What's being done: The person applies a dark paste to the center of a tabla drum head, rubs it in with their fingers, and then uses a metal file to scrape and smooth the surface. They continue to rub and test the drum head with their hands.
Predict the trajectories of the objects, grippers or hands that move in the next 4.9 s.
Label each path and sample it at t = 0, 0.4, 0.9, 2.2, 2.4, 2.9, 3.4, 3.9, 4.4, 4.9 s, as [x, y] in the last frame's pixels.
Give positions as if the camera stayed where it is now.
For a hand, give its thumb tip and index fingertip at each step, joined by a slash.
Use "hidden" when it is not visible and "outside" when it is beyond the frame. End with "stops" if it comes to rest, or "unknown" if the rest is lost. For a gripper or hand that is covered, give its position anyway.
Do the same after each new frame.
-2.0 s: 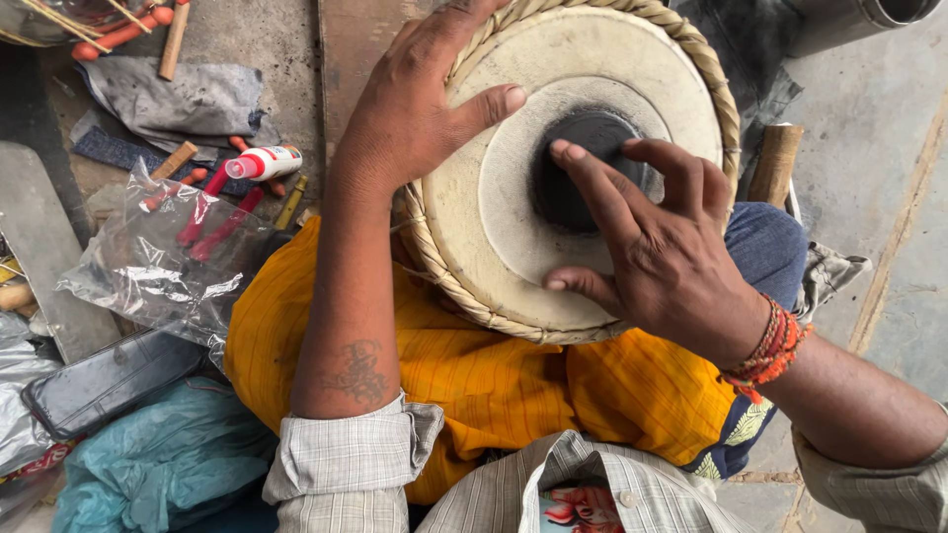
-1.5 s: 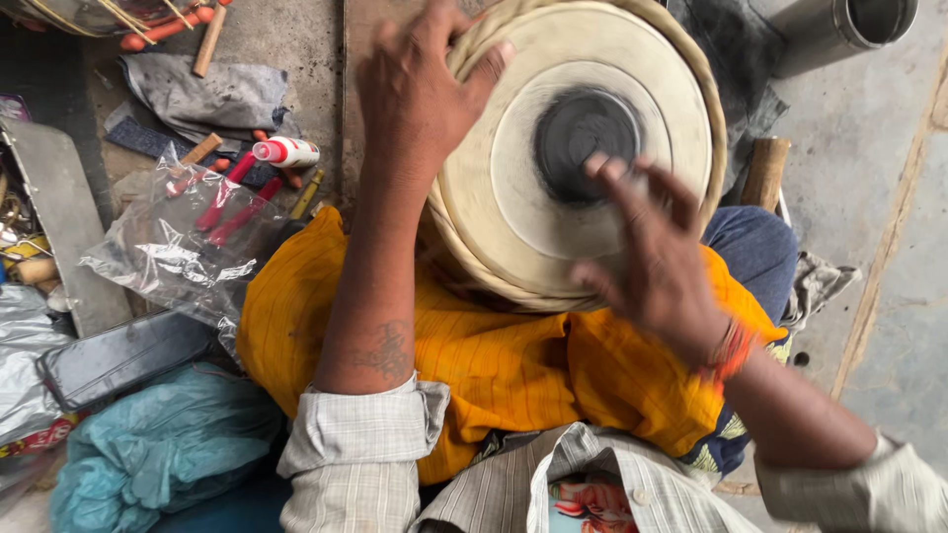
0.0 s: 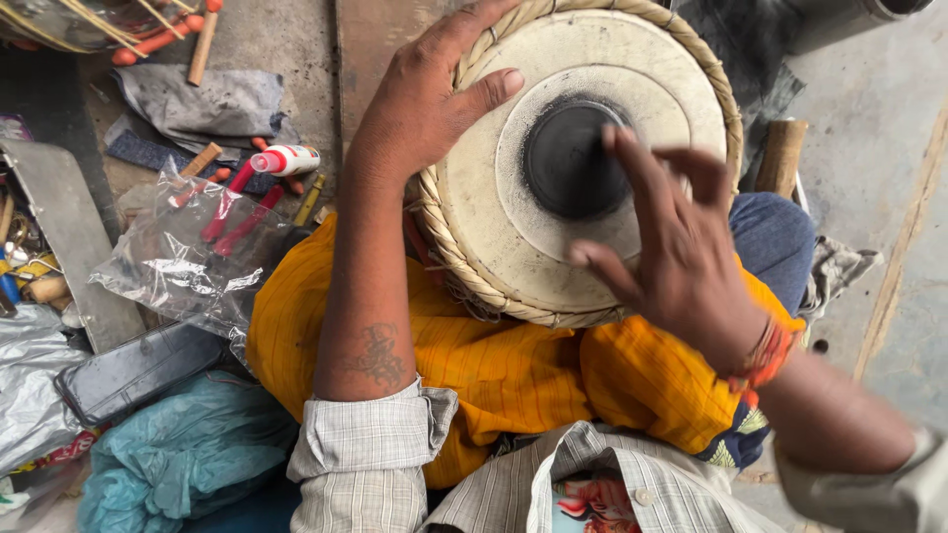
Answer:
tabla drum with cream head and black center: [575, 160] [565, 151] [565, 149] [542, 155] [531, 160] [558, 140] stops
left hand: [522, 81]/outside [506, 64]/outside [517, 68]/outside [480, 87]/outside [472, 91]/outside [761, 30]/outside outside outside outside outside
right hand: [573, 256]/[628, 134] [601, 251]/[622, 139] [551, 301]/[540, 174] [675, 8]/outside [656, 4]/outside outside outside outside [880, 7]/outside [845, 11]/outside

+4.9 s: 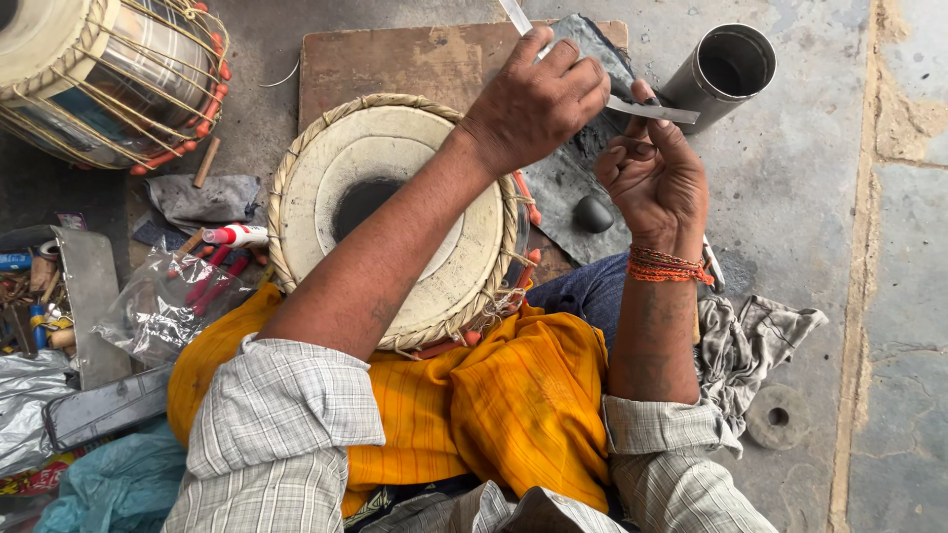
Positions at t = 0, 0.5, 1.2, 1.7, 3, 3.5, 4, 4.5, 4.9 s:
thin flexible metal file strip: [590, 93] [594, 114] [612, 124] [340, 100] [385, 188] [385, 240] [378, 246] [369, 245] [378, 226]
left hand: [587, 92]/[595, 75] [606, 106]/[591, 113] [651, 114]/[629, 105] [342, 145]/[319, 131] [315, 241]/[322, 212] [320, 263]/[337, 243] [289, 274]/[325, 255] [278, 272]/[316, 246] [298, 260]/[334, 229]
right hand: [659, 116]/[643, 91] [692, 100]/[731, 66] [671, 105]/[659, 108] [604, 129]/[605, 114] [458, 227]/[438, 201] [466, 293]/[445, 248] [465, 305]/[442, 257] [464, 296]/[441, 253] [473, 290]/[448, 248]

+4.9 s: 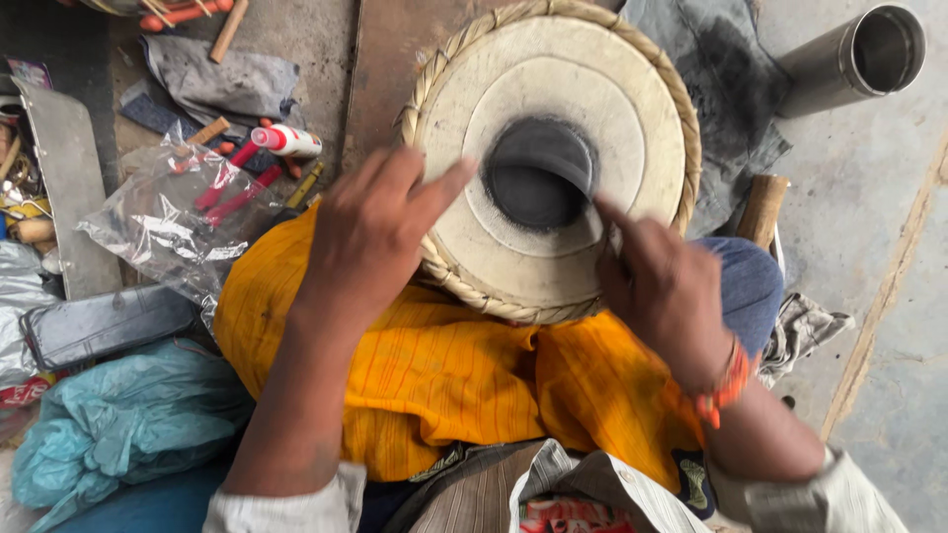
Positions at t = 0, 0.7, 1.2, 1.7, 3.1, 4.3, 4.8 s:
thin flexible metal file strip: [541, 166] [512, 202] [775, 150] [787, 164] [668, 246] [809, 90] [688, 65]
grey sheet stained with dark paste: [718, 92] [718, 92] [718, 92] [718, 92] [674, 97] [711, 123] [711, 123]
left hand: [421, 188]/[476, 158] [393, 246]/[419, 219] [659, 290]/[654, 269] [683, 298]/[681, 284] [624, 343]/[612, 335] [687, 304]/[663, 263] [724, 350]/[738, 279]
right hand: [605, 253]/[595, 203] [614, 243]/[616, 225] [704, 242]/[704, 236] [757, 193]/[762, 186] [712, 79]/[722, 63] [751, 118]/[761, 81] [722, 11]/outside

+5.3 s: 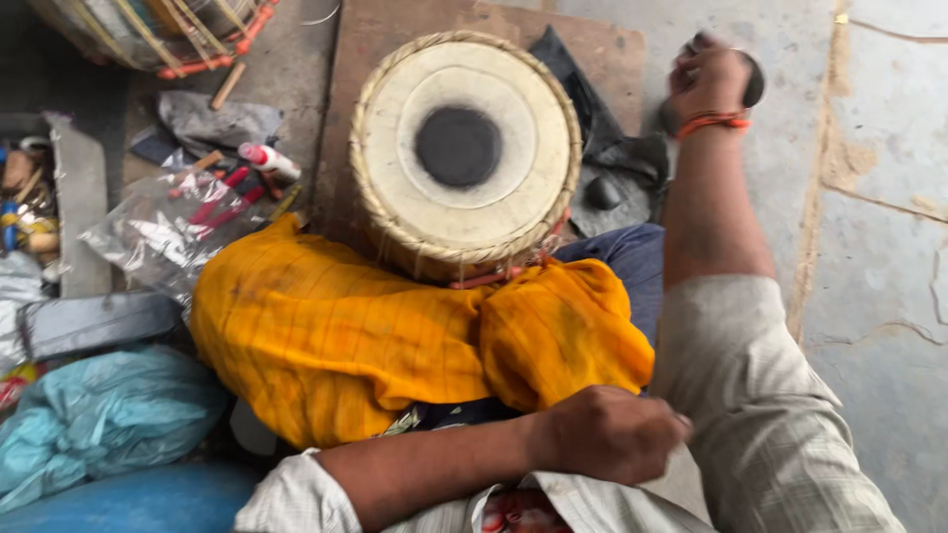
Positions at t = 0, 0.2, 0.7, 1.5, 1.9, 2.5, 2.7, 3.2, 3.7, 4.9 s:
tabla drum with cream head and black center: [462, 150] [462, 150] [476, 174] [484, 167] [487, 173] [483, 174] [487, 178] [488, 177] [482, 166] [494, 165]
left hand: [679, 451]/[680, 439] [598, 359]/[600, 340] [414, 89]/[413, 74] [445, 84]/[433, 47] [446, 92]/[430, 60] [446, 102]/[410, 53] [452, 110]/[437, 51] [450, 111]/[434, 58] [443, 111]/[407, 40] [437, 107]/[403, 81]
right hand: [678, 45]/[686, 11] [671, 50]/[659, 37] [455, 256]/[476, 162] [494, 247]/[492, 161] [463, 278]/[478, 177] [500, 238]/[504, 155] [470, 277]/[473, 185] [458, 252]/[480, 162] [504, 229]/[509, 151] [491, 224]/[520, 144]

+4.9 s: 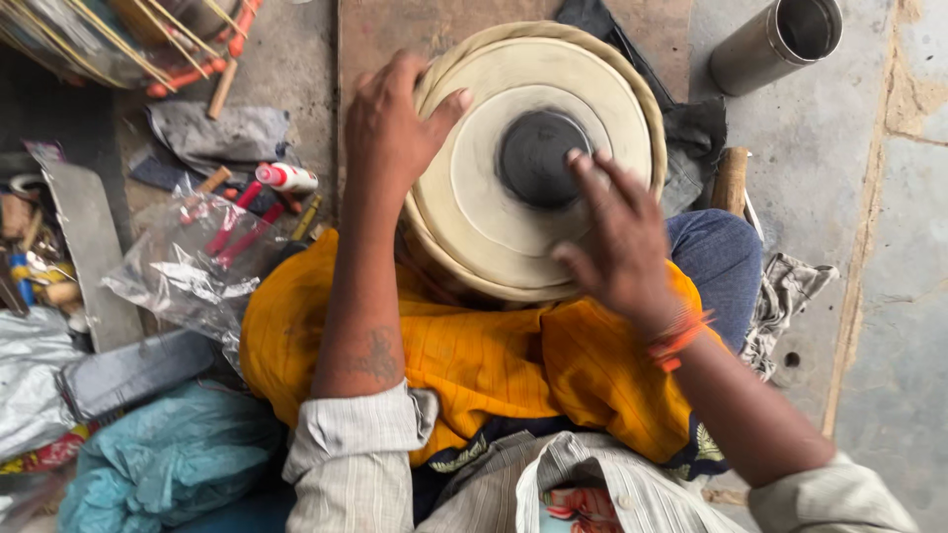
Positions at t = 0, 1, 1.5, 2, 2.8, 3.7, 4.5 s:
left hand: [470, 100]/[426, 71] [477, 103]/[436, 52] [487, 113]/[462, 39] [471, 102]/[434, 47] [480, 100]/[447, 40] stops
right hand: [553, 241]/[585, 149] [517, 251]/[528, 149] [519, 277]/[517, 170] [507, 263]/[523, 161] [526, 260]/[558, 155] [515, 259]/[543, 149] [500, 272]/[511, 169]

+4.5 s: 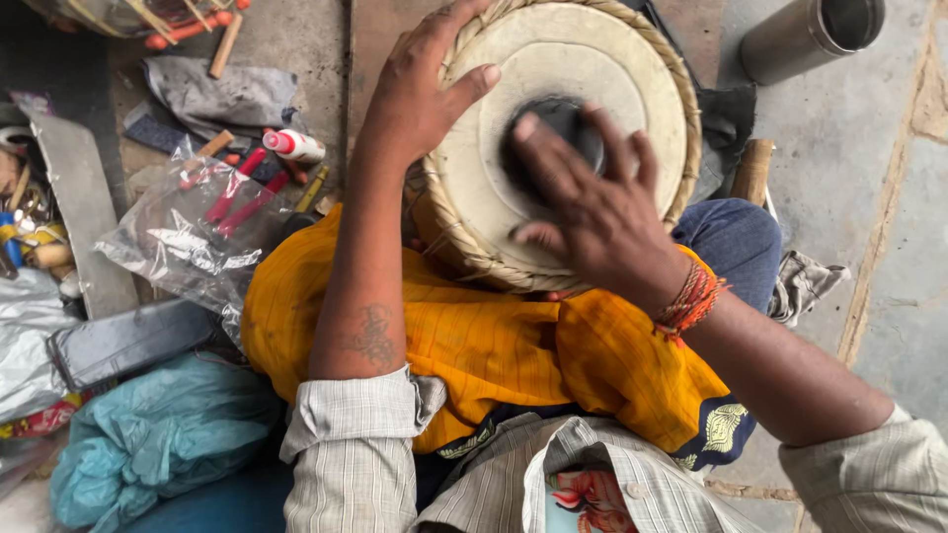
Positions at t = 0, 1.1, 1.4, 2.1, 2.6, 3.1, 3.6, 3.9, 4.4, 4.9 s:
tabla drum with cream head and black center: [558, 147] [557, 143] [554, 142] [555, 145] [553, 148] [550, 149] [554, 148] [550, 146] [573, 133] [561, 139]
left hand: [499, 75]/[478, 5] [497, 72]/outside [490, 61]/[448, 8] [494, 69]/outside [485, 65]/outside [490, 71]/[457, 3] [489, 69]/[431, 18] [498, 82]/outside [508, 68]/[473, 6] [492, 72]/outside
right hand: [520, 257]/[538, 148] [543, 231]/[580, 122] [552, 242]/[585, 143] [540, 237]/[572, 128] [566, 255]/[571, 157] [542, 256]/[553, 148] [564, 240]/[583, 137] [548, 268]/[552, 158] [543, 246]/[563, 148] [546, 235]/[567, 142]

